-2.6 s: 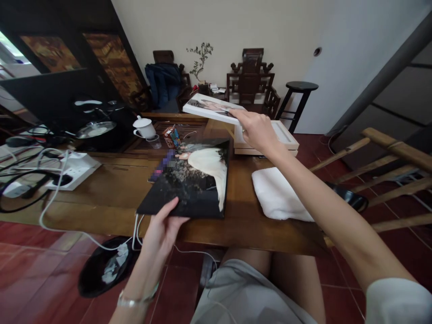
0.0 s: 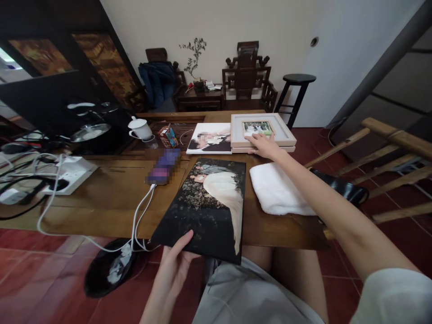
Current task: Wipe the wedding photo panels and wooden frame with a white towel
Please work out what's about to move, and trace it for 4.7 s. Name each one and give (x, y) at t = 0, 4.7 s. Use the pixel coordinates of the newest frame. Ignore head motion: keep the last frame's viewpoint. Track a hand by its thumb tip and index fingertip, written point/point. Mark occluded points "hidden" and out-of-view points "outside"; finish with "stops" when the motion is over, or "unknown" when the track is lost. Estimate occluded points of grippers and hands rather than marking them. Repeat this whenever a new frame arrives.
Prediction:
black wedding photo panel: (207, 204) (248, 187)
folded white towel: (278, 190) (303, 175)
left hand: (191, 233)/(183, 216) (320, 222)/(297, 172)

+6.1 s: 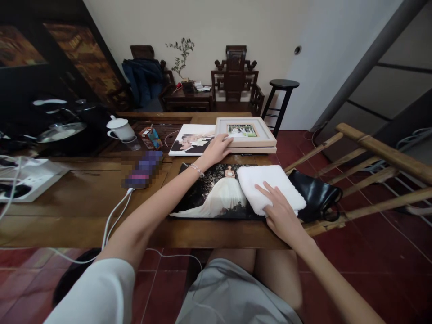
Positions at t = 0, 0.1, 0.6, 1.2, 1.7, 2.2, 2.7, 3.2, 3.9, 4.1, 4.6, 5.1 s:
black wedding photo panel: (224, 190) (224, 190) (220, 188) (223, 176) stops
folded white towel: (270, 187) (270, 187) (269, 193) (266, 179) (268, 189) (260, 167) (263, 200) (252, 159) (252, 188) (245, 166) (244, 196) (253, 167)
left hand: (229, 151)/(233, 140) (222, 155)/(225, 145) (193, 189)/(194, 176) (198, 176)/(196, 166) (200, 182)/(203, 173) (200, 178)/(200, 167) stops
right hand: (273, 212)/(265, 218) (273, 213)/(266, 220) (267, 220)/(264, 227) (265, 202)/(261, 208) (271, 212)/(265, 220) (260, 185)/(250, 186) (263, 225)/(254, 230) (249, 172)/(240, 172) (247, 210)/(235, 210) (240, 183)/(228, 178) (235, 222)/(228, 223) (246, 183)/(235, 178)

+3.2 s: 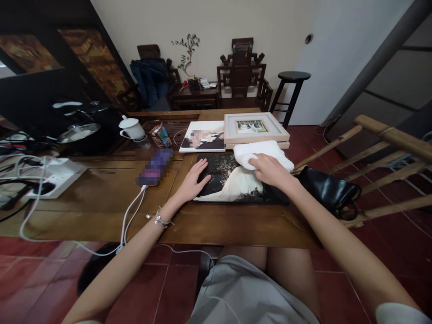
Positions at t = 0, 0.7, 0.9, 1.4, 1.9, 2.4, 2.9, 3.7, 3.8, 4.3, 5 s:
folded white towel: (263, 156) (264, 185) (256, 163) (256, 194) (265, 164) (269, 191) (245, 165) (237, 155) (237, 156) (243, 190) (239, 188)
right hand: (260, 169)/(251, 169) (260, 208)/(247, 207) (251, 180)/(238, 176) (247, 219)/(240, 220) (257, 181)/(245, 175) (269, 220)/(253, 220) (238, 183)/(227, 180) (229, 166)/(218, 166) (229, 169)/(218, 168) (233, 214)/(222, 214) (227, 211)/(216, 209)

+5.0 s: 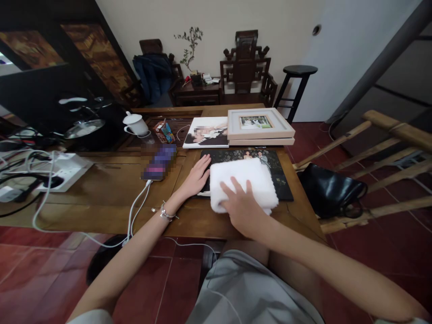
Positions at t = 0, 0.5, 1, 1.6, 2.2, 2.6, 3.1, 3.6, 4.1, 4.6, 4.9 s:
folded white towel: (243, 184) (243, 159) (235, 191) (238, 153) (263, 149) (288, 185) (275, 157) (278, 172) (274, 175) (268, 158) (279, 196)
left hand: (210, 170)/(213, 159) (211, 169)/(214, 158) (204, 163)/(207, 152) (213, 172)/(216, 163) stops
right hand: (231, 206)/(220, 204) (232, 175)/(221, 171) (235, 219)/(220, 221) (231, 162)/(221, 163) (267, 162)/(258, 164) (297, 214)/(282, 217) (278, 175)/(265, 174) (280, 195)/(265, 195) (276, 198)/(259, 198) (266, 175)/(253, 173) (283, 226)/(267, 228)

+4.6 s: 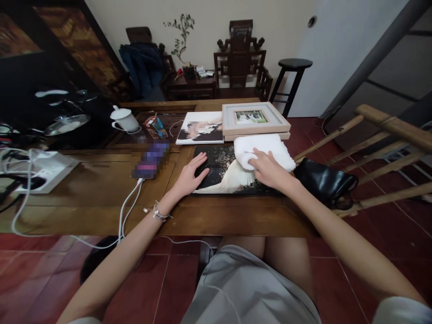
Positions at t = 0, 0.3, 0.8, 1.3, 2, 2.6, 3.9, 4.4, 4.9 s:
folded white towel: (263, 153) (274, 191) (255, 155) (257, 160) (257, 161) (255, 164) (253, 183) (246, 154) (250, 178)
right hand: (262, 170)/(248, 169) (278, 221)/(263, 223) (254, 171)/(242, 171) (255, 180)/(242, 179) (257, 182)/(242, 181) (252, 185)/(238, 182) (249, 211)/(234, 209) (241, 173)/(227, 167) (248, 205)/(231, 202)

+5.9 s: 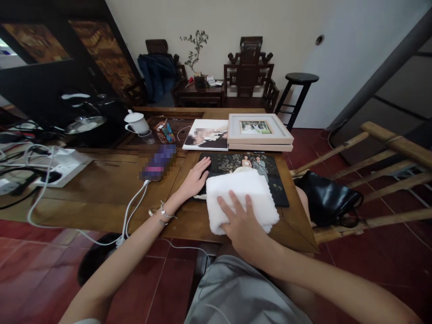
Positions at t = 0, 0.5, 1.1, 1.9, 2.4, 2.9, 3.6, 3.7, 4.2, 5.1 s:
folded white towel: (241, 200) (251, 172) (240, 192) (223, 178) (257, 187) (231, 159) (280, 166) (281, 176) (277, 173) (281, 202)
left hand: (209, 171)/(214, 161) (209, 171)/(213, 161) (209, 171)/(213, 161) (190, 159)/(202, 151) (211, 171)/(212, 161) stops
right hand: (221, 229)/(219, 230) (243, 190)/(230, 186) (224, 217)/(221, 219) (214, 203)/(205, 202) (254, 211)/(240, 211) (222, 168)/(211, 166) (276, 182)/(265, 180) (280, 197)/(267, 196) (275, 193)/(261, 190) (280, 231)/(264, 230)

